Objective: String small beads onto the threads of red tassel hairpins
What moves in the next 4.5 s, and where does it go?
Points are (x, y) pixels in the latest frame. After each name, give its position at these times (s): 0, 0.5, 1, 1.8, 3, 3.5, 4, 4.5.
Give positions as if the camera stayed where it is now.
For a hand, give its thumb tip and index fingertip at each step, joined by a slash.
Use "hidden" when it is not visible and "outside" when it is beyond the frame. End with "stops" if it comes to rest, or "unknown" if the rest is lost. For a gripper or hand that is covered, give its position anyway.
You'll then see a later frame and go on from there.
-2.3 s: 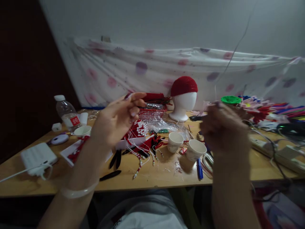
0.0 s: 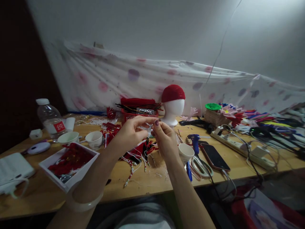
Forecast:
thin white thread with small beads: (153, 125) (156, 122) (158, 125) (151, 128) (134, 145) (154, 160) (169, 167) (135, 162)
left hand: (148, 133)/(159, 122) (153, 120)/(154, 115) (157, 129)/(162, 116) (152, 128)/(152, 125) (135, 148)/(132, 147) (149, 161)/(151, 162) (163, 165)/(163, 168) (118, 159)/(117, 166)
right hand: (156, 122)/(151, 130) (164, 120)/(157, 126) (160, 120)/(154, 123) (152, 125)/(148, 125) (249, 111)/(256, 116) (232, 109)/(238, 112) (246, 112)/(247, 115) (237, 127)/(240, 130)

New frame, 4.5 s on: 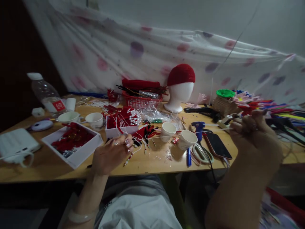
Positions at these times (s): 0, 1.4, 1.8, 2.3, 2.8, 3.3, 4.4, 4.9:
thin white thread with small beads: (135, 144) (138, 136) (160, 141) (150, 138) (147, 139) (145, 138) (148, 139) (154, 141)
left hand: (117, 140)/(116, 147) (97, 129)/(98, 116) (162, 141)/(161, 131) (157, 133)/(152, 133) (150, 129)/(146, 132) (146, 128)/(140, 129) (144, 128)/(143, 133) (152, 145)/(155, 147)
right hand: (256, 114)/(261, 117) (177, 139)/(189, 119) (151, 150)/(160, 123) (147, 151)/(153, 130) (151, 141)/(147, 139) (152, 140)/(149, 145) (156, 138)/(152, 143) (157, 135)/(154, 140)

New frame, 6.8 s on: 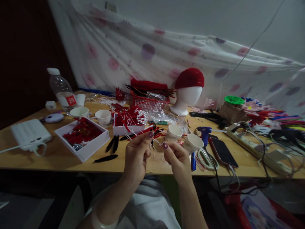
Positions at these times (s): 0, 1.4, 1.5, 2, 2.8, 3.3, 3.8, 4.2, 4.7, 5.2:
thin white thread with small beads: (158, 143) (155, 147) (157, 147) (160, 133) (162, 132) (159, 138) (160, 140) (172, 130) (165, 138) (163, 141)
left hand: (155, 133)/(153, 137) (162, 137)/(157, 137) (163, 136)/(158, 137) (137, 122)/(138, 123) (104, 120)/(101, 113) (105, 124)/(101, 117) (116, 124)/(107, 115) (163, 131)/(161, 115) (164, 138)/(170, 119) (164, 142)/(170, 122)
right hand: (163, 144)/(160, 149) (160, 141)/(156, 146) (163, 139)/(157, 144) (198, 139)/(195, 144) (239, 144)/(238, 150) (236, 148)/(236, 153) (233, 144)/(230, 149) (194, 126)/(191, 131) (174, 131)/(169, 136) (168, 134)/(163, 138)

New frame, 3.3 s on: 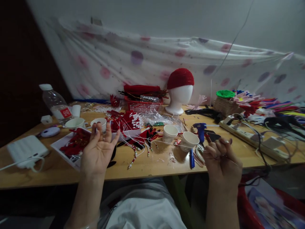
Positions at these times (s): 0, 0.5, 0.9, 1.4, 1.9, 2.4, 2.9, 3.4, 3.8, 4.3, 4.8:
thin white thread with small beads: (152, 140) (153, 141) (162, 130) (157, 139) (156, 142) (155, 144) (157, 139) (159, 142) (160, 146) (159, 149) (154, 146)
left hand: (99, 132)/(94, 125) (109, 131)/(99, 123) (153, 132)/(150, 118) (156, 139)/(159, 121) (157, 143)/(161, 123) (156, 144)/(159, 130) (143, 131)/(142, 128) (163, 149)/(158, 143) (153, 147)/(153, 154) (148, 155)/(139, 171) (133, 146)/(126, 134)
right hand: (225, 140)/(226, 145) (221, 137)/(220, 142) (180, 124)/(180, 129) (165, 131)/(161, 136) (159, 134)/(155, 139) (160, 139)/(159, 144) (163, 134)/(162, 138) (163, 132)/(163, 138) (171, 130)/(172, 134) (186, 129)/(188, 133) (174, 135)/(173, 139)

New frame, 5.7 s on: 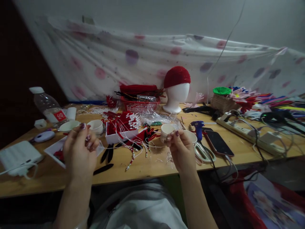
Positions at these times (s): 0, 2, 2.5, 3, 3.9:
thin white thread with small beads: (143, 143) (141, 151) (148, 157) (149, 162) (147, 168)
blue hot glue gun: (198, 127) (198, 127) (197, 125) (209, 132) (167, 160)
left hand: (93, 125)/(88, 131) (130, 147)/(129, 150) (145, 157)/(147, 161) (143, 163)/(146, 165) (141, 167)/(142, 170)
right hand: (175, 133)/(172, 136) (187, 141)/(185, 143) (194, 126)/(196, 131) (208, 135)/(207, 140) (168, 162)/(171, 164)

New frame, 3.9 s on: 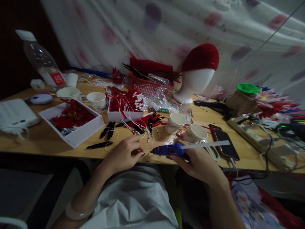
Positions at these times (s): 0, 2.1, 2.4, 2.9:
blue hot glue gun: (172, 151) (229, 120) (218, 124) (210, 126)
right hand: (172, 153)/(174, 155) (224, 121)/(222, 129) (212, 122)/(214, 128) (214, 128)/(216, 136)

